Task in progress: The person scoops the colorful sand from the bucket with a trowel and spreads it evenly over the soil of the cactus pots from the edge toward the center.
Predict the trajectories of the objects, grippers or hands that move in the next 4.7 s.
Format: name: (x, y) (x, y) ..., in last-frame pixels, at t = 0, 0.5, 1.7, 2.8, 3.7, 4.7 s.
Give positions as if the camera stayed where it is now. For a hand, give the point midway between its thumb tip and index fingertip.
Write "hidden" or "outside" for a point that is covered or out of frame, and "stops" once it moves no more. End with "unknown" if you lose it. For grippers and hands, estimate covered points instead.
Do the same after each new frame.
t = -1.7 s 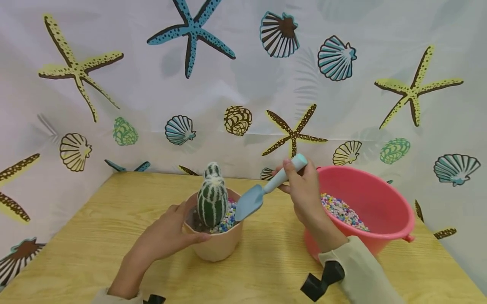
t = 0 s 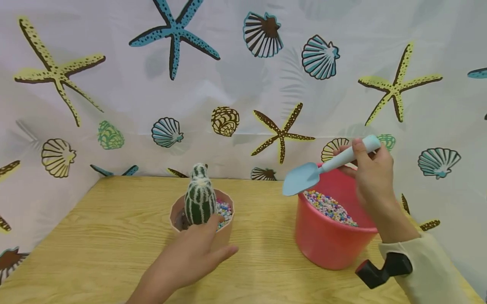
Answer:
light blue trowel: (323, 169) (349, 167) (361, 184) (357, 198) (358, 185) (341, 186)
left hand: (222, 223) (246, 214) (284, 183) (294, 188) stops
right hand: (329, 142) (356, 140) (341, 154) (331, 170) (343, 160) (345, 160)

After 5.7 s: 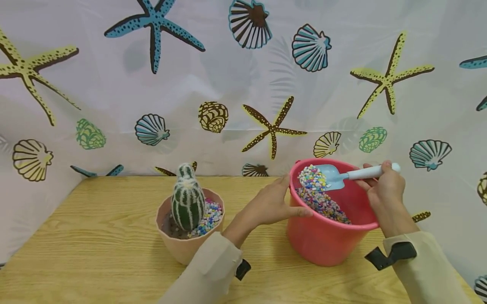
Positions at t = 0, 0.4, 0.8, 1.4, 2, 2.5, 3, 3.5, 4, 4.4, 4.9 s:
light blue trowel: (345, 177) (345, 178) (337, 186) (341, 179) (339, 176) (336, 172) (323, 173) (302, 176) (286, 179) (273, 182) (263, 186)
left hand: (284, 186) (285, 186) (285, 186) (284, 186) (278, 186) (264, 194) (246, 199) (228, 204) (212, 210) (189, 218) (169, 213)
right hand: (356, 159) (354, 157) (340, 159) (349, 158) (350, 157) (351, 155) (337, 153) (318, 156) (300, 158) (283, 161) (277, 164)

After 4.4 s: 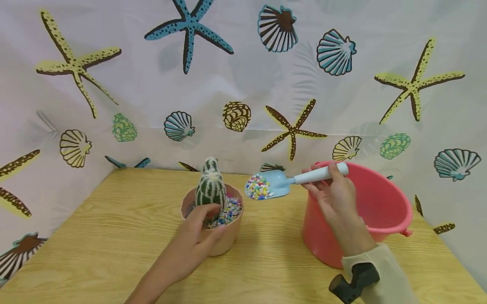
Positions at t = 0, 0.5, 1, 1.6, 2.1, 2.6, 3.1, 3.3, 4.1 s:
light blue trowel: (293, 180) (283, 184) (274, 187) (267, 194) (265, 194) (261, 197) (261, 196) (261, 196) (261, 189)
left hand: (213, 208) (195, 203) (186, 196) (189, 197) (190, 203) (185, 204) (191, 205) (185, 203) (192, 204)
right hand: (304, 161) (297, 163) (291, 164) (281, 170) (277, 171) (274, 172) (273, 170) (273, 169) (265, 158)

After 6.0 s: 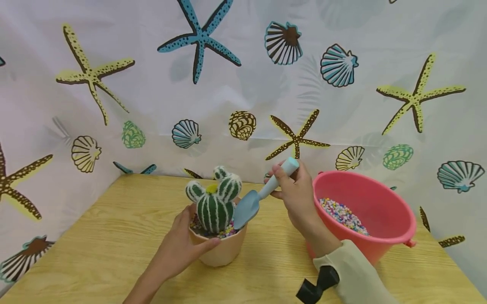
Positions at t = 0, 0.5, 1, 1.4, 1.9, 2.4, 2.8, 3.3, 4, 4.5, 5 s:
light blue trowel: (261, 195) (277, 186) (295, 181) (321, 178) (352, 177) (375, 180) (381, 187) (383, 191) (376, 198) (374, 201) (378, 201)
left hand: (199, 211) (197, 211) (194, 215) (201, 219) (226, 220) (252, 217) (266, 207) (284, 194) (298, 187) (300, 187) (312, 189)
right hand: (259, 165) (276, 158) (297, 153) (323, 152) (357, 150) (380, 152) (379, 159) (370, 164) (350, 169) (347, 174) (355, 176)

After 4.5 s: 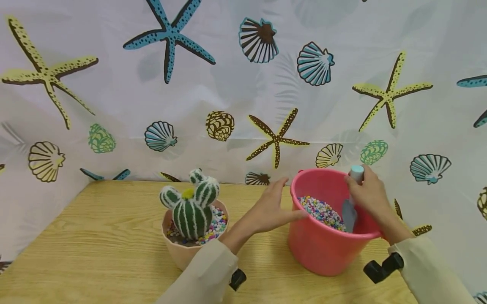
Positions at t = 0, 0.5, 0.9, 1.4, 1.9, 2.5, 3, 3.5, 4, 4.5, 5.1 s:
light blue trowel: (352, 200) (356, 200) (343, 193) (340, 189) (333, 190) (335, 189) (335, 193) (340, 193) (342, 190) (344, 188) (344, 184)
left hand: (280, 189) (291, 191) (291, 191) (290, 191) (290, 191) (291, 192) (290, 191) (290, 192) (290, 192) (288, 192) (284, 192)
right hand: (326, 174) (334, 176) (328, 167) (327, 162) (315, 164) (338, 161) (341, 166) (349, 168) (351, 168) (357, 170) (356, 169)

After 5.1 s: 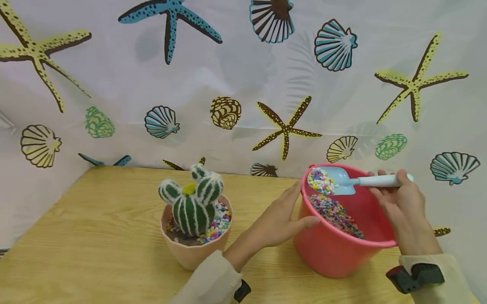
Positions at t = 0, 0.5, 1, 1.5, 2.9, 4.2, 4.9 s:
light blue trowel: (357, 182) (353, 182) (346, 184) (333, 189) (296, 193) (278, 193) (276, 193)
left hand: (293, 190) (280, 195) (265, 200) (245, 207) (174, 217) (178, 215) (179, 215)
right hand: (371, 166) (369, 165) (364, 166) (352, 168) (317, 170) (294, 169) (293, 167)

